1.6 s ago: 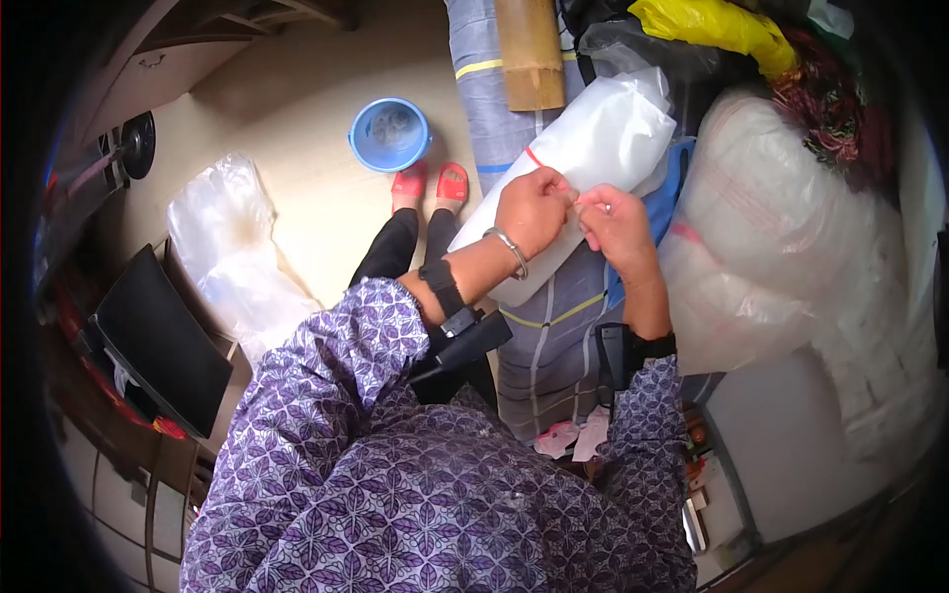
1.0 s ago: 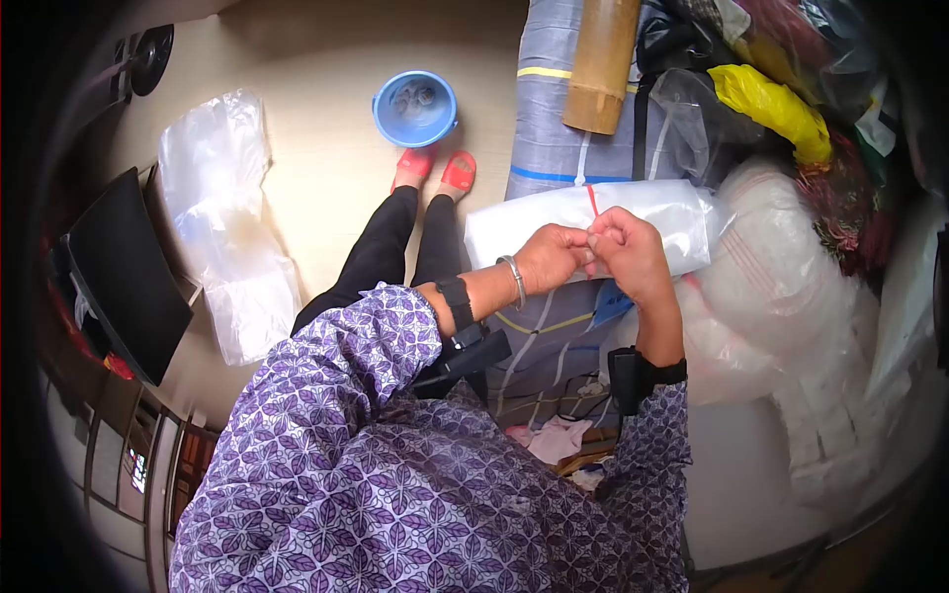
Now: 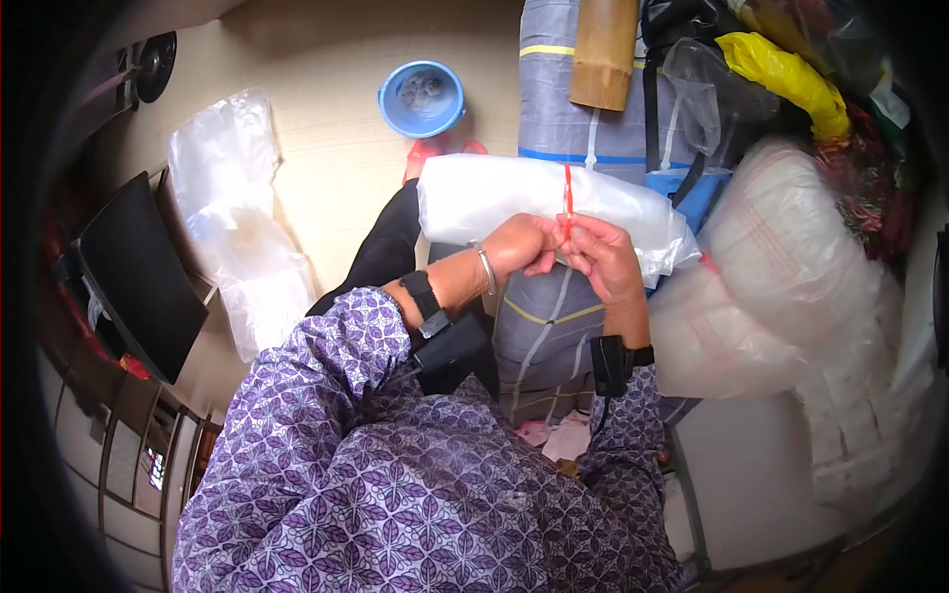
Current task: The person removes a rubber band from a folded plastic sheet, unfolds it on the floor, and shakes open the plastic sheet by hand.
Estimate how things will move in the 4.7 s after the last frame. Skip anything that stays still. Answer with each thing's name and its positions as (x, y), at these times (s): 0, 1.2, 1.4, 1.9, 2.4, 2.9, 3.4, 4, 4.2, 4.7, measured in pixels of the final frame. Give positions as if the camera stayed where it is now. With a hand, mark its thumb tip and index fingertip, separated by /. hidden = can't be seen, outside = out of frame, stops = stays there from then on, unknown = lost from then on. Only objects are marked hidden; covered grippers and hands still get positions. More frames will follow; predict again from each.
rolled white plastic bundle: (560, 211) (520, 180) (524, 169) (536, 165) (540, 172) (527, 178) (532, 169) (502, 161) stops
red tie string: (568, 208) (556, 183) (563, 173) (588, 158) (580, 151) (560, 150) (581, 162) (572, 168) stops
left hand: (563, 237)/(565, 253) (499, 231)/(513, 224) (508, 218)/(523, 212) (585, 162)/(582, 148) (565, 173)/(568, 177) (559, 166)/(568, 171) (584, 159)/(598, 127) (552, 183)/(563, 158) (555, 188)/(559, 167) (553, 190)/(553, 173)
right hand: (577, 228)/(559, 223) (585, 166)/(593, 169) (584, 158)/(594, 161) (603, 156)/(606, 158) (594, 172)/(596, 150) (551, 183)/(549, 173) (555, 173)/(553, 168) (557, 175)/(558, 173) stops

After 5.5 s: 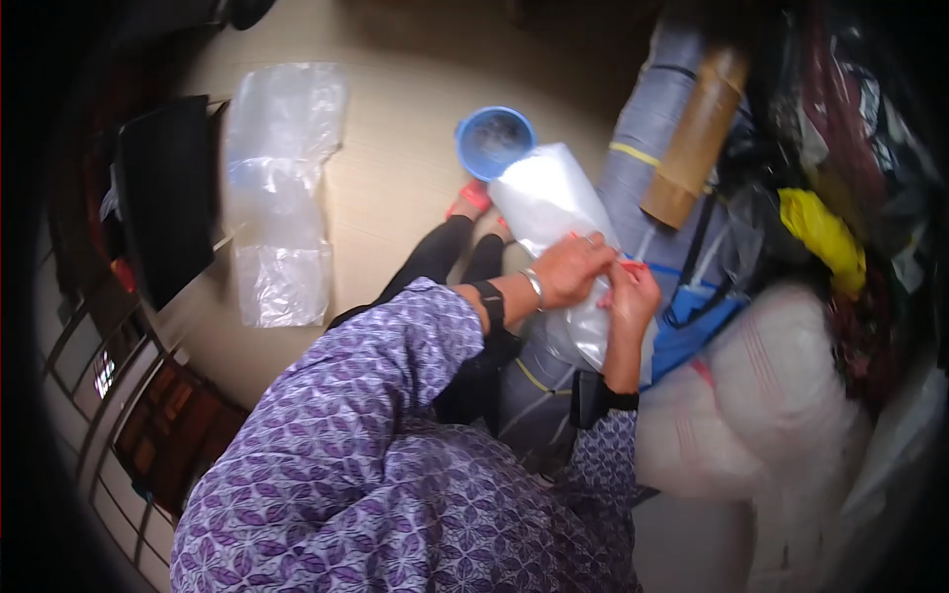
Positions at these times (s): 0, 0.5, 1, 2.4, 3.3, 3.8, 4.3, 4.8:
rolled white plastic bundle: (571, 246) (582, 253) (585, 255) (718, 317) (731, 218) (698, 240) stops
red tie string: (623, 265) (614, 263) (619, 256) (732, 331) hidden hidden hidden hidden
left hand: (599, 269)/(609, 262) (601, 269)/(597, 267) (606, 266)/(600, 270) (695, 295)/(715, 256) (409, 277)/(406, 274) (315, 296)/(317, 295) (263, 329)/(264, 330) (253, 319)/(246, 318)
right hand: (615, 262)/(616, 263) (613, 285)/(633, 280) (607, 278)/(614, 275) (702, 358)/(697, 343) (727, 232)/(731, 228) (619, 290)/(639, 279) (324, 237)/(340, 224) (327, 192)/(337, 185)

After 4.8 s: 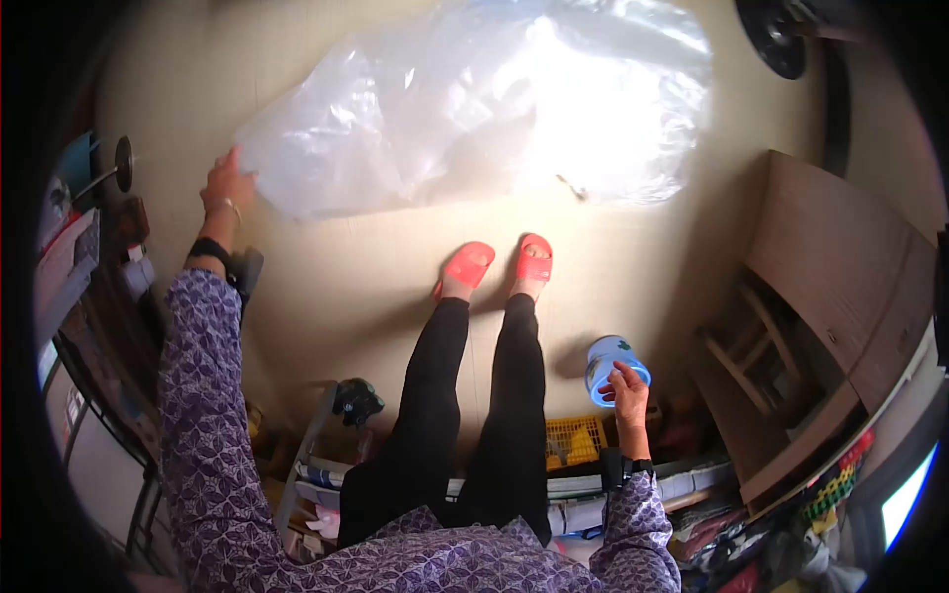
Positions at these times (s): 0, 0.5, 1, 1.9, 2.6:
large clear plastic sheet: (482, 107) (456, 119) (442, 163) (668, 279) (638, 293)
left hand: (250, 175)/(237, 148) (235, 180)/(230, 181) (377, 351)/(375, 345) (395, 369)/(397, 331) (340, 363)/(340, 356)
right hand: (613, 373)/(612, 363) (607, 350)/(607, 341) (414, 335)/(374, 301) (833, 525)/(860, 480) (794, 539)/(805, 515)

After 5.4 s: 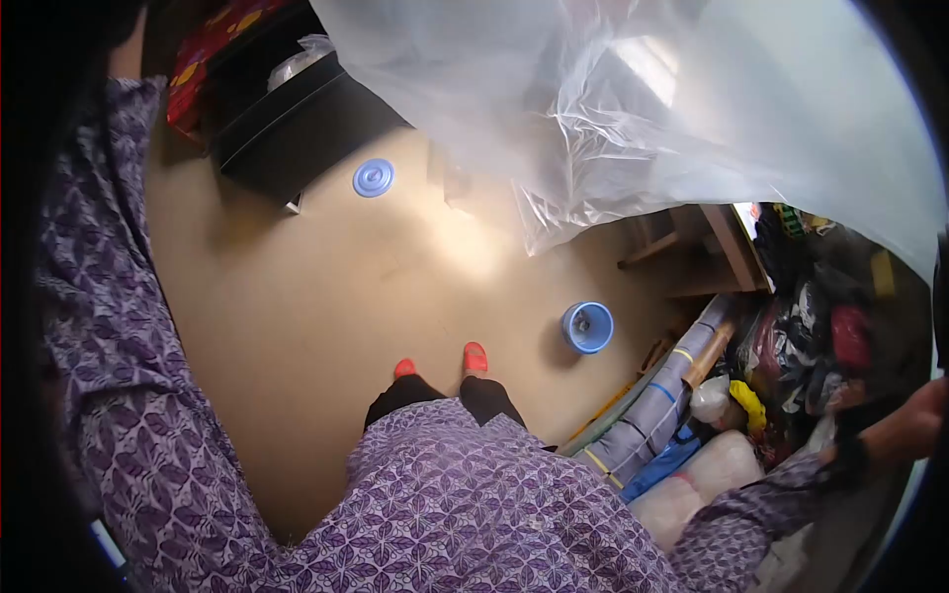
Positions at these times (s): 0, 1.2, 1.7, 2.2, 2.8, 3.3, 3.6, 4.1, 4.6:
large clear plastic sheet: hidden (390, 289) (384, 293) (391, 309) (367, 323) (350, 322) (358, 309) (365, 301) (351, 314)

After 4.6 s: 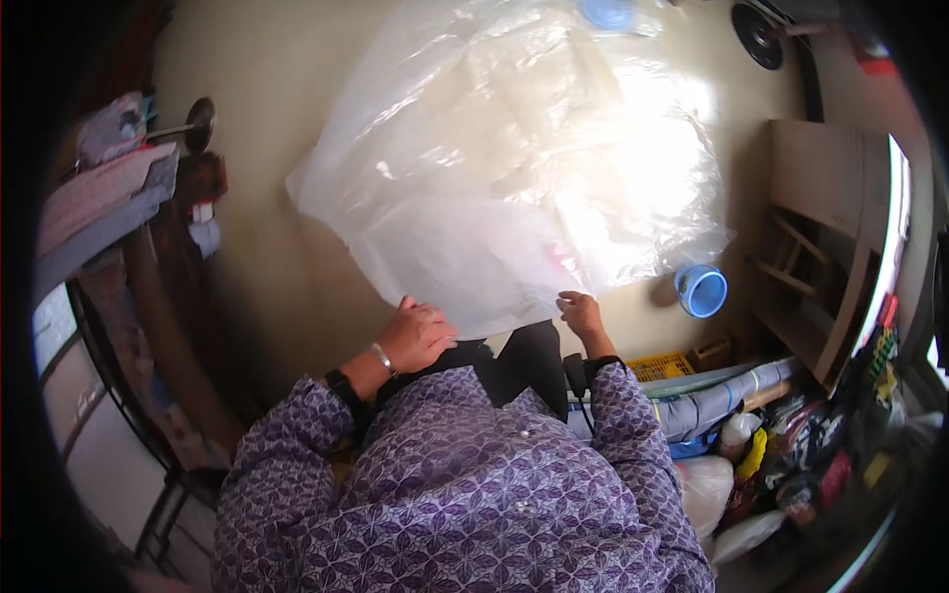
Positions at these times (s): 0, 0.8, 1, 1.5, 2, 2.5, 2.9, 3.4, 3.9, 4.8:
large clear plastic sheet: (516, 166) (468, 166) (458, 158) (465, 146) (504, 147) (513, 165) (587, 170) (610, 176) (609, 183) (521, 198)
left hand: (451, 341)/(451, 337) (437, 348)/(442, 340) (442, 345)/(446, 339) (451, 347)/(455, 342) (446, 341)/(450, 336) (402, 256)/(405, 242) (417, 268)/(409, 266) (449, 265)/(444, 260) (525, 296)/(519, 285) (457, 285)/(453, 292)
right hand: (559, 300)/(560, 293) (493, 309)/(485, 292) (488, 326)/(462, 298) (491, 333)/(472, 311) (498, 338)/(483, 320) (528, 360)/(521, 347) (578, 382)/(575, 370) (638, 374)/(636, 359) (556, 284)/(526, 254) (509, 310)/(507, 300)

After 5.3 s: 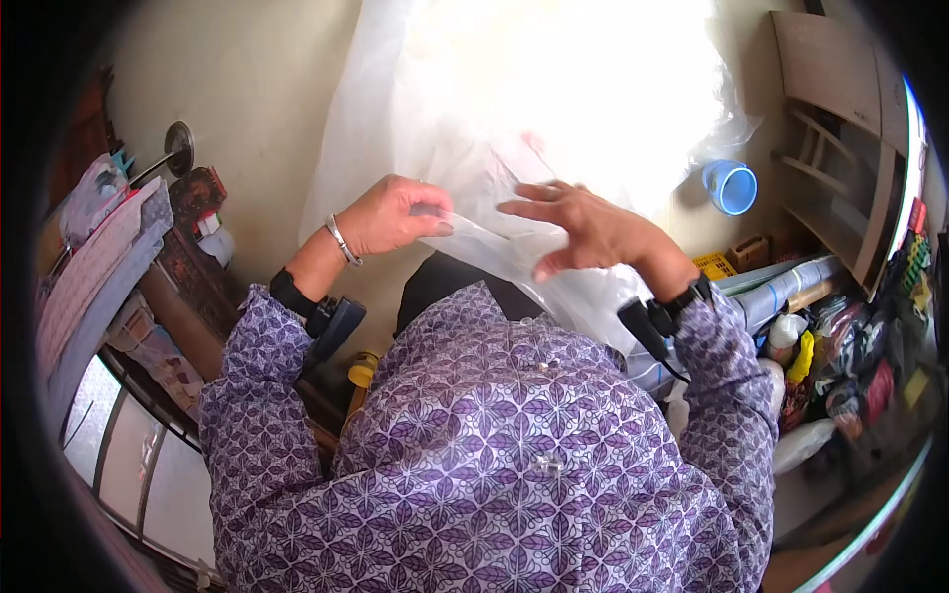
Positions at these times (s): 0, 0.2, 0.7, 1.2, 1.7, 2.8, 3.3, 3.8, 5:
large clear plastic sheet: (526, 126) (523, 124) (504, 140) (505, 137) (520, 104) (547, 100) (590, 101) (609, 108) (542, 91)
left hand: (444, 226)/(441, 219) (423, 204)/(417, 201) (315, 185)/(309, 187) (306, 204)/(302, 206) (393, 228)/(391, 221) (492, 195)/(491, 193) (539, 180)/(540, 178) (534, 195)/(535, 197) (355, 164)/(364, 159)
right hand: (544, 276)/(509, 208) (523, 267)/(504, 224) (636, 258)/(627, 243) (744, 260)/(738, 247) (836, 266)/(858, 246) (650, 226)/(649, 202) (576, 200)/(567, 181) (583, 207)/(577, 198) (681, 204)/(681, 206)

